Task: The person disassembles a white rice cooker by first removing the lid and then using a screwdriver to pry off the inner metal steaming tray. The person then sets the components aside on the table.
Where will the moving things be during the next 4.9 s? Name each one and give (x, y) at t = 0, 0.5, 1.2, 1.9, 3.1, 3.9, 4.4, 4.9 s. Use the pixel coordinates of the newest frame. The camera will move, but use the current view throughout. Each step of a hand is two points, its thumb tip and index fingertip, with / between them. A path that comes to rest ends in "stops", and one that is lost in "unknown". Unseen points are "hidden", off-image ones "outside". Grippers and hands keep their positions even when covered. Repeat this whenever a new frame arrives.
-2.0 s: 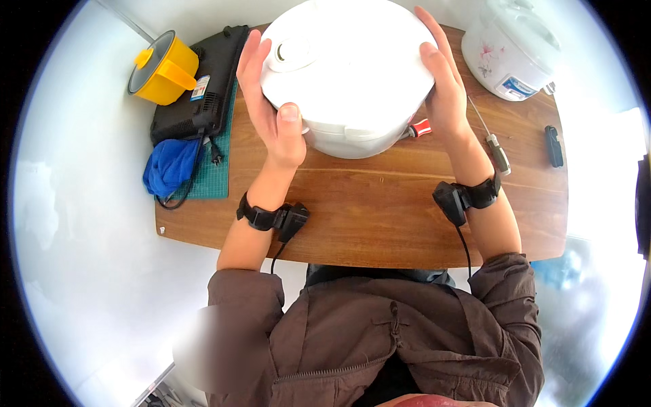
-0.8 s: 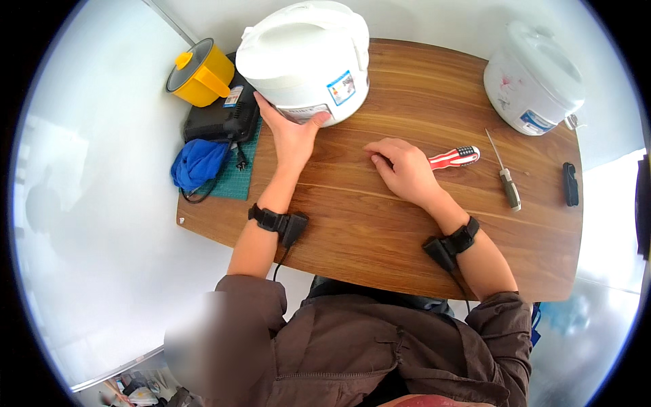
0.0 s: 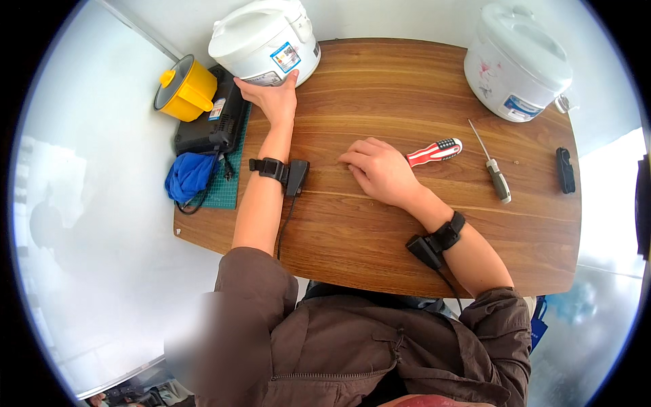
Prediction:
tiny metal screw: hidden hidden hidden hidden hidden (403, 60) (393, 71) (323, 74)
left hand: (297, 74)/(234, 80) (315, 78)/(274, 61) (358, 48)/(340, 46) (343, 41)/(342, 41) (353, 36)/(350, 38) (397, 65)/(386, 44) (390, 74)/(384, 73) (320, 77)/(319, 72)

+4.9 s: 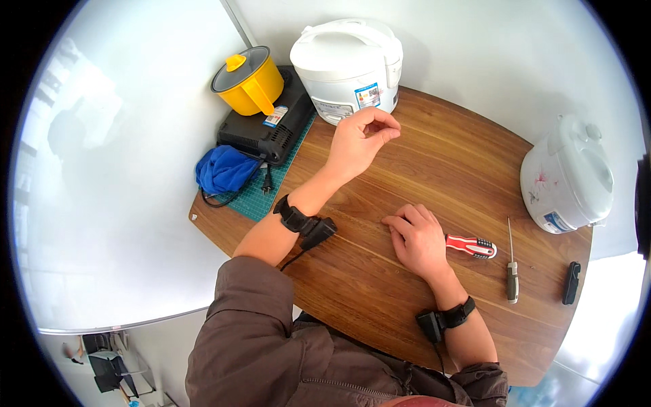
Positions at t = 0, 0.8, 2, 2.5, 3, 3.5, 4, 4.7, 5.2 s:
white rice cooker body: (353, 94) (356, 94) (356, 129) (360, 125) (360, 125) (360, 125) (360, 125) (360, 125) (358, 153)
white rice cooker lid: (342, 47) (348, 47) (393, 75) (434, 43) (401, 52) (397, 66) (385, 74) (375, 77) (362, 103)
tiny metal screw: (399, 130) hidden hidden (309, 99) (346, 94) (370, 96) hidden hidden hidden
left hand: (395, 133)/(395, 127) (291, 41)/(306, 27) (318, 125)/(321, 113) (306, 106)/(306, 97) (338, 99)/(342, 90) (358, 93)/(362, 88) (362, 95)/(369, 89) (282, 82)/(307, 75) (327, 146)/(322, 94)
right hand: (395, 229)/(390, 223) (396, 227)/(391, 221) (356, 61)/(369, 64) outside/(408, 8) (391, 1)/(389, 27) outside/(385, 25) outside/(371, 28) (357, 12)/(373, 46) (341, 97)/(354, 73)

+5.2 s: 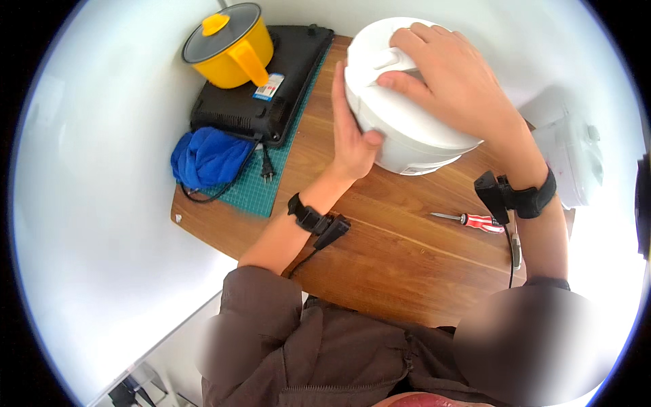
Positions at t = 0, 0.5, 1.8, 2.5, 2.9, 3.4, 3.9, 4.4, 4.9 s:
white rice cooker body: (412, 148) (403, 113) (402, 70) stops
white rice cooker lid: (407, 83) (402, 51) (378, 11) stops
thin gray-handled screwdriver: (516, 246) (516, 246) (516, 246) (514, 235) (518, 243) (531, 235) (553, 243) (545, 239) (491, 103)
left hand: (375, 137)/(340, 62) (412, 130)/(340, 79) (367, 108)/(329, 77) (433, 178)/(432, 161) (448, 222)/(454, 203) (450, 211)/(454, 200) (450, 212)/(453, 201) (451, 215)/(455, 203) (454, 216)/(458, 204)
right hand: (387, 75)/(398, 46) (362, 26)/(387, 8) (406, 97)/(417, 72) (503, 242)/(515, 237) (511, 249)/(521, 241) (529, 235)/(534, 232) (549, 241)/(546, 242) (537, 241)/(542, 236) (502, 118)/(498, 111)

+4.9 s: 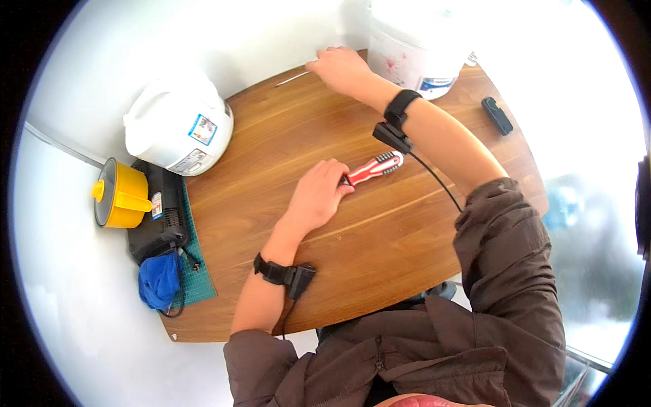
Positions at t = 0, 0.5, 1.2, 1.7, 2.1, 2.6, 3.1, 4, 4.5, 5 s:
rice cooker with pink flower print: (419, 49) (419, 49) (419, 49) (415, 48) (394, 70) (314, 103) (269, 130) (266, 139) (350, 117) (374, 123)
stars-and-stripes screwdriver: (364, 171) (363, 175) (360, 165) (364, 153) (363, 163) (379, 184) (406, 119) (401, 120) hidden hidden
thin gray-handled screwdriver: (303, 73) (313, 63) (340, 56) stops
left hand: (350, 187)/(345, 175) (354, 191)/(347, 177) (369, 137)/(365, 107) (401, 11)/(381, 1) (373, 34)/(351, 23) (256, 82)/(244, 83) (209, 154)/(203, 141) (238, 163)/(228, 149) (294, 149)/(285, 143) (312, 153)/(305, 147)
right hand: (328, 73)/(321, 71) (336, 66)/(336, 63) (375, 181)/(373, 162) (375, 171)/(371, 156) (375, 181)/(370, 162) (398, 194)/(379, 182) (428, 128)/(394, 128) (423, 113)/(395, 127) (439, 106)/(416, 99) (440, 111)/(422, 104)

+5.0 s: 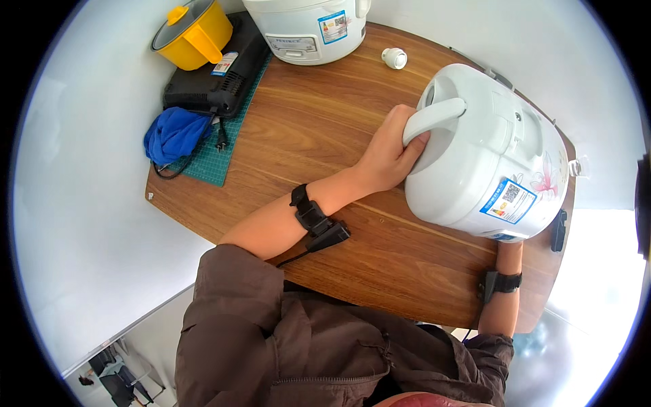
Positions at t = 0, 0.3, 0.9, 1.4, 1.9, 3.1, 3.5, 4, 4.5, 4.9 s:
rice cooker with pink flower print: (486, 155) (485, 156) (478, 177) (468, 148) (477, 95) (444, 76) (444, 80) (451, 80) (499, 120) (498, 125)
stars-and-stripes screwdriver: hidden hidden hidden hidden (525, 166) (509, 194) (515, 191) (516, 188) (518, 188) (527, 198)
left hand: (425, 133)/(423, 122) (424, 132)/(424, 120) (414, 134)/(417, 134) (426, 96)/(433, 82) (487, 42)/(497, 47) (381, 75)/(379, 38) (396, 90)/(383, 39) (410, 94)/(381, 37) (497, 129)/(504, 70) (499, 114)/(516, 83)
right hand: (529, 190)/(519, 171) (527, 189)/(518, 171) (521, 198)/(513, 179) (517, 177)/(510, 159) (526, 171)/(516, 164) (508, 218)/(520, 214) (512, 218)/(525, 211) (513, 214)/(525, 210) (515, 213)/(526, 211) (508, 254)/(549, 227)

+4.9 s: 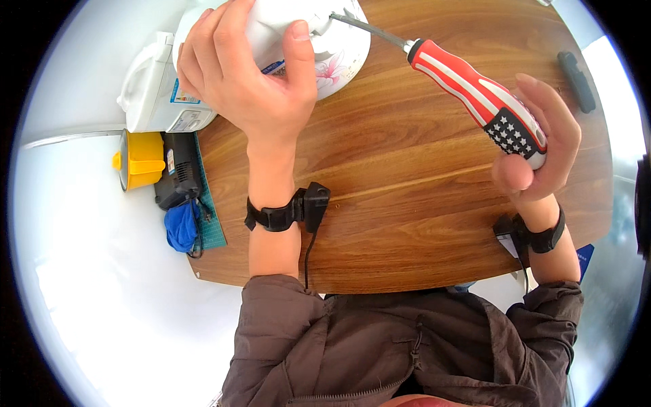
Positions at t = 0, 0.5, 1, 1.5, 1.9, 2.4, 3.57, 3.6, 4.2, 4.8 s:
rice cooker with pink flower print: (300, 41) (298, 44) (307, 40) (306, 39) (307, 38) (305, 36) (300, 37) (301, 36) (300, 35) (275, 32)
stars-and-stripes screwdriver: (448, 71) (447, 70) (451, 64) (455, 54) (455, 56) (457, 54) (456, 44) (456, 44) (456, 50) (455, 42)
right hand: (477, 173)/(527, 86) (485, 143)/(514, 106) (504, 129)/(535, 71) (503, 119)/(537, 59) (502, 130)/(543, 57) (506, 117)/(539, 50) (508, 92)/(537, 38) (510, 91)/(537, 40) (493, 95)/(535, 50) (499, 80)/(529, 28)

